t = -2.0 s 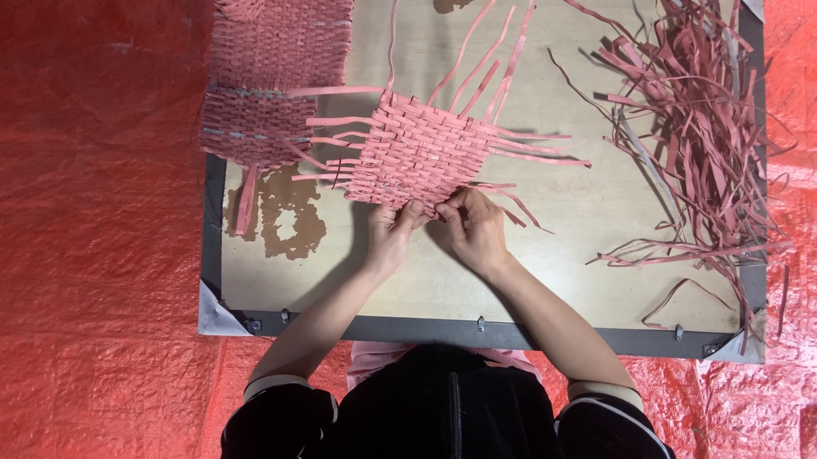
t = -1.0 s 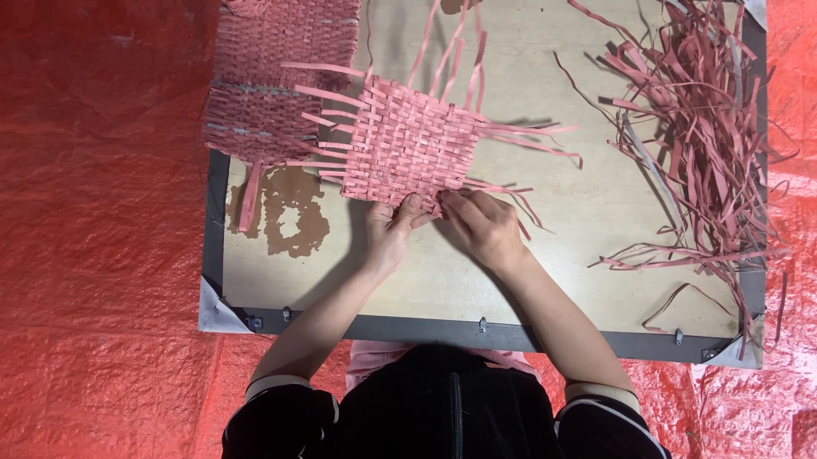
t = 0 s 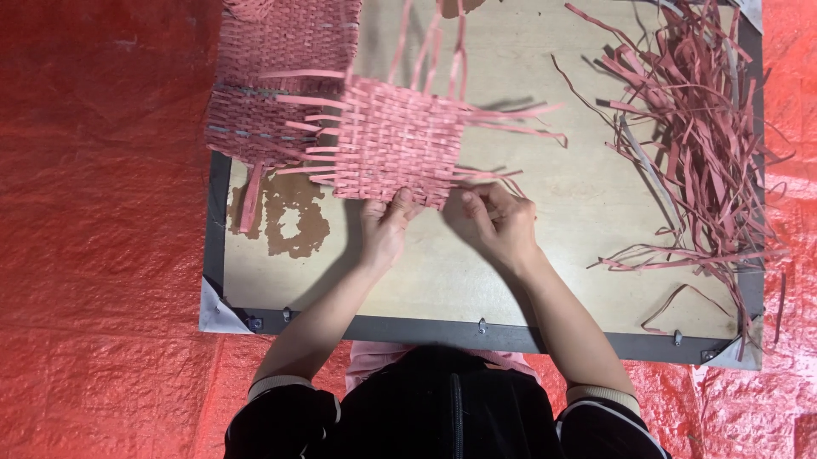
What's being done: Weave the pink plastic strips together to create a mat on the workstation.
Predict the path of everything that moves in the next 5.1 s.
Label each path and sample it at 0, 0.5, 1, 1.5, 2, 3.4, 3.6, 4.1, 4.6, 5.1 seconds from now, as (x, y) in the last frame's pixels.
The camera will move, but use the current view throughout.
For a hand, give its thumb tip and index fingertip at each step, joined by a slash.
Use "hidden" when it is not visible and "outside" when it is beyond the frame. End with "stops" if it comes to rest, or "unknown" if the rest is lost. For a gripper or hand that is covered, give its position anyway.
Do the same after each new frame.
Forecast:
unfinished pink woven mat with loose strip ends: (400, 143) (415, 154) (408, 148) (410, 151) (416, 153) (420, 161) (420, 160) (415, 160) (393, 150) (381, 151)
left hand: (405, 186)/(404, 176) (429, 191)/(432, 198) (408, 203)/(410, 198) (419, 200)/(420, 191) (427, 199)/(428, 192) (435, 224)/(426, 206) (434, 221)/(423, 196) (428, 212)/(422, 196) (403, 200)/(393, 183) (391, 198)/(386, 182)
right hand: (465, 198)/(466, 202) (451, 199)/(453, 198) (456, 201)/(457, 202) (449, 198)/(460, 202) (438, 196)/(459, 202) (469, 217)/(465, 190) (472, 216)/(469, 190) (458, 224)/(459, 203) (486, 197)/(472, 188) (478, 183)/(457, 183)

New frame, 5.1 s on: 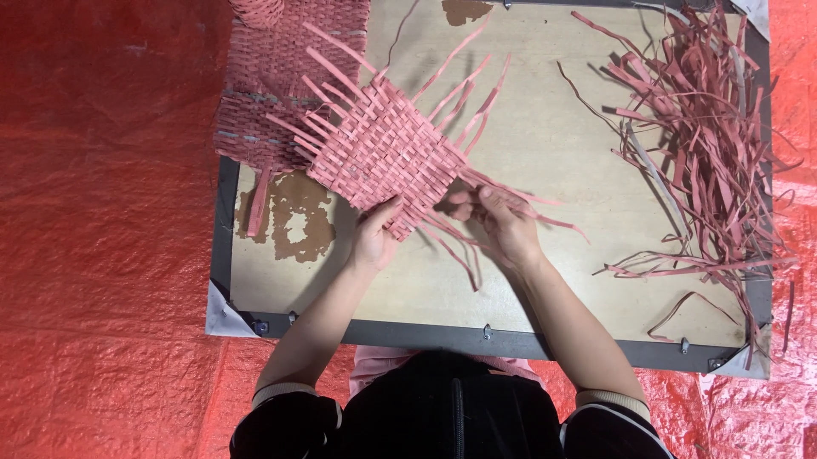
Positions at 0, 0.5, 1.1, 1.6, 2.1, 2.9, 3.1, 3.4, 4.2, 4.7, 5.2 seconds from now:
unfinished pink woven mat with loose strip ends: (386, 156) (384, 154) (357, 150) (359, 146) (383, 163) (392, 161) (396, 160) (398, 162) (406, 182) (391, 187) (395, 190)
left hand: (395, 202)/(390, 186) (389, 197)/(381, 177) (370, 189)/(359, 173) (364, 188)/(352, 169) (377, 210)/(372, 195) (374, 205)/(372, 186) (377, 204)/(375, 189) (393, 204)/(382, 182) (382, 223)/(390, 207) (376, 237)/(391, 208) (371, 233)/(389, 219)
right hand: (481, 188)/(460, 187) (484, 200)/(477, 176) (478, 232)/(471, 192) (535, 154)/(514, 155) (460, 224)/(464, 215) (460, 236)/(463, 224) (470, 228)/(471, 220) (466, 219)/(467, 217) (495, 198)/(484, 201) (511, 187)/(493, 202) (476, 202)/(468, 220)

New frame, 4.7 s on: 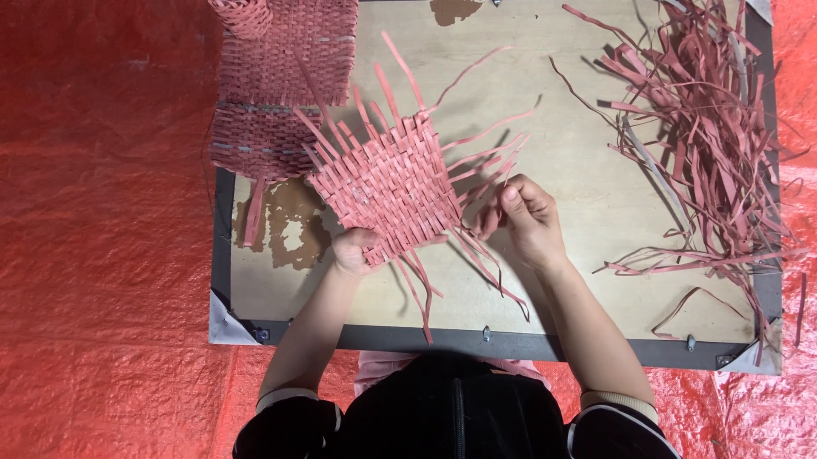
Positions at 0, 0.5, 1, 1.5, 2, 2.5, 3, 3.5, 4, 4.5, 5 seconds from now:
unfinished pink woven mat with loose strip ends: (387, 189) (393, 191) (401, 195) (401, 194) (408, 203) (412, 215) (420, 192) (424, 188) (423, 188) (421, 195) (423, 197)
left hand: (375, 239)/(390, 209) (373, 234)/(389, 219) (373, 228)/(389, 217) (387, 232)/(397, 214) (388, 236)/(401, 222) (386, 251)/(398, 235) (431, 229)/(426, 200) (454, 232)/(467, 199) (456, 246)/(474, 217) (455, 253)/(475, 219) (462, 225)/(469, 197)
right hand: (504, 185)/(486, 201) (470, 201)/(463, 219) (468, 208)/(462, 215) (473, 220)/(480, 234) (469, 221)/(474, 235) (471, 227)/(480, 238) (482, 209)/(486, 223) (478, 214)/(480, 221) (476, 204)/(475, 199) (476, 213)/(467, 208) (475, 215)/(472, 208)

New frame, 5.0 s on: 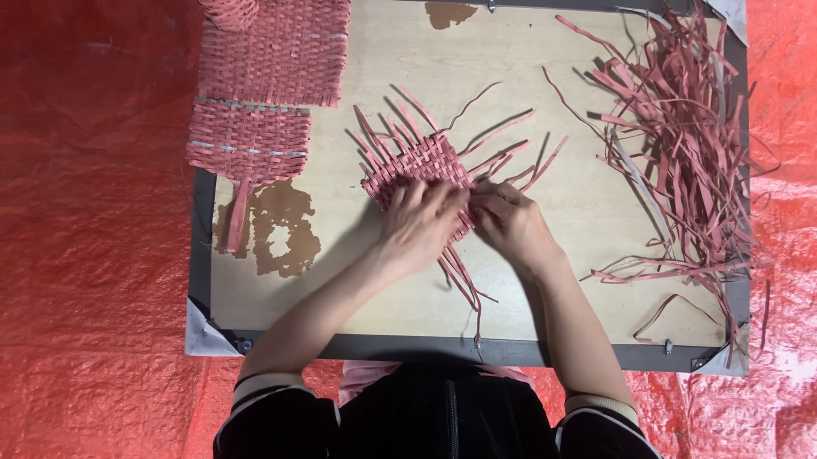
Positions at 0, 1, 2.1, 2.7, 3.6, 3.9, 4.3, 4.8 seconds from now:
unfinished pink woven mat with loose strip ends: (419, 191) (439, 199) (395, 248) (405, 258) stops
left hand: (457, 220)/(465, 192) (454, 210)/(488, 154) (407, 215)/(397, 196) (414, 227)/(415, 207) (416, 227)/(419, 209) (415, 223)/(421, 208) (417, 224)/(421, 208) (423, 224)/(425, 214)
right hand: (473, 210)/(469, 203) (506, 247)/(505, 239) (466, 224)/(459, 226) (440, 223)/(450, 223) (437, 228)/(442, 229) (431, 229)/(429, 230) (437, 221)/(439, 223) (431, 223)/(437, 225)

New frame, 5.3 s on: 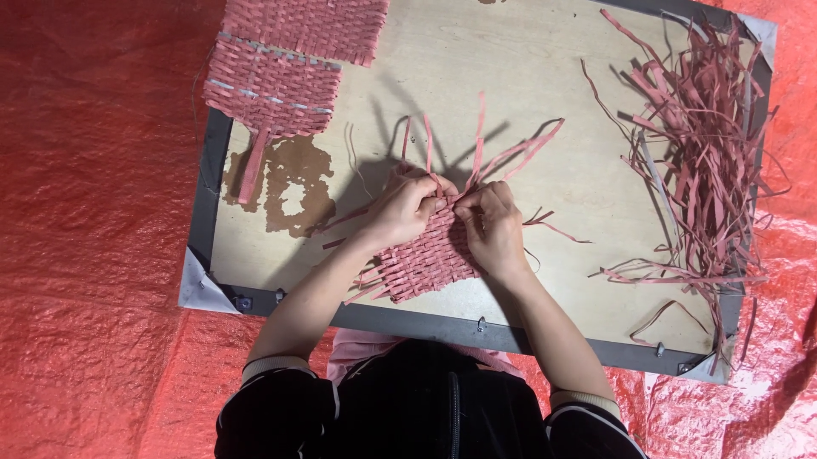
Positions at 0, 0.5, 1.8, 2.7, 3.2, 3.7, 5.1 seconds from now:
unfinished pink woven mat with loose strip ends: (428, 246) (428, 246) (445, 248) (438, 245) (437, 242) (434, 245) (459, 244)
left hand: (447, 207)/(453, 196) (452, 198)/(453, 196) (452, 203)/(462, 197) (451, 203)/(460, 193) (441, 200)/(450, 191) (437, 186)/(458, 148) (450, 226)/(441, 212)
right hand: (460, 206)/(462, 210) (461, 203)/(463, 204) (417, 252)/(406, 256) (482, 199)/(480, 204) (547, 170)/(547, 187) (431, 220)/(432, 216) (490, 218)/(489, 221)

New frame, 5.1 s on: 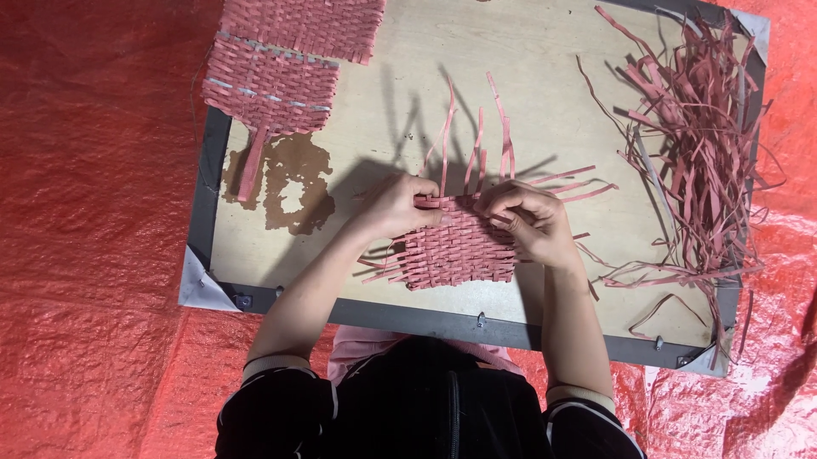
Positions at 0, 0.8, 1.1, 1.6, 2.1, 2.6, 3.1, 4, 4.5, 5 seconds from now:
left hand: (448, 223)/(439, 210) (442, 222)/(433, 211) (444, 222)/(433, 211) (445, 220)/(434, 210) (455, 222)/(448, 217) (444, 218)/(447, 211) (441, 214)/(444, 201) (445, 206)/(449, 198) (444, 206)/(446, 208) (443, 198)/(447, 203)
right hand: (487, 214)/(486, 217) (494, 216)/(488, 220) (488, 215)/(487, 227) (487, 215)/(489, 215) (480, 211)/(483, 211) (470, 214)/(477, 214) (463, 211)/(470, 217) (459, 204)/(469, 206) (469, 200)/(472, 198) (466, 205)/(463, 203)

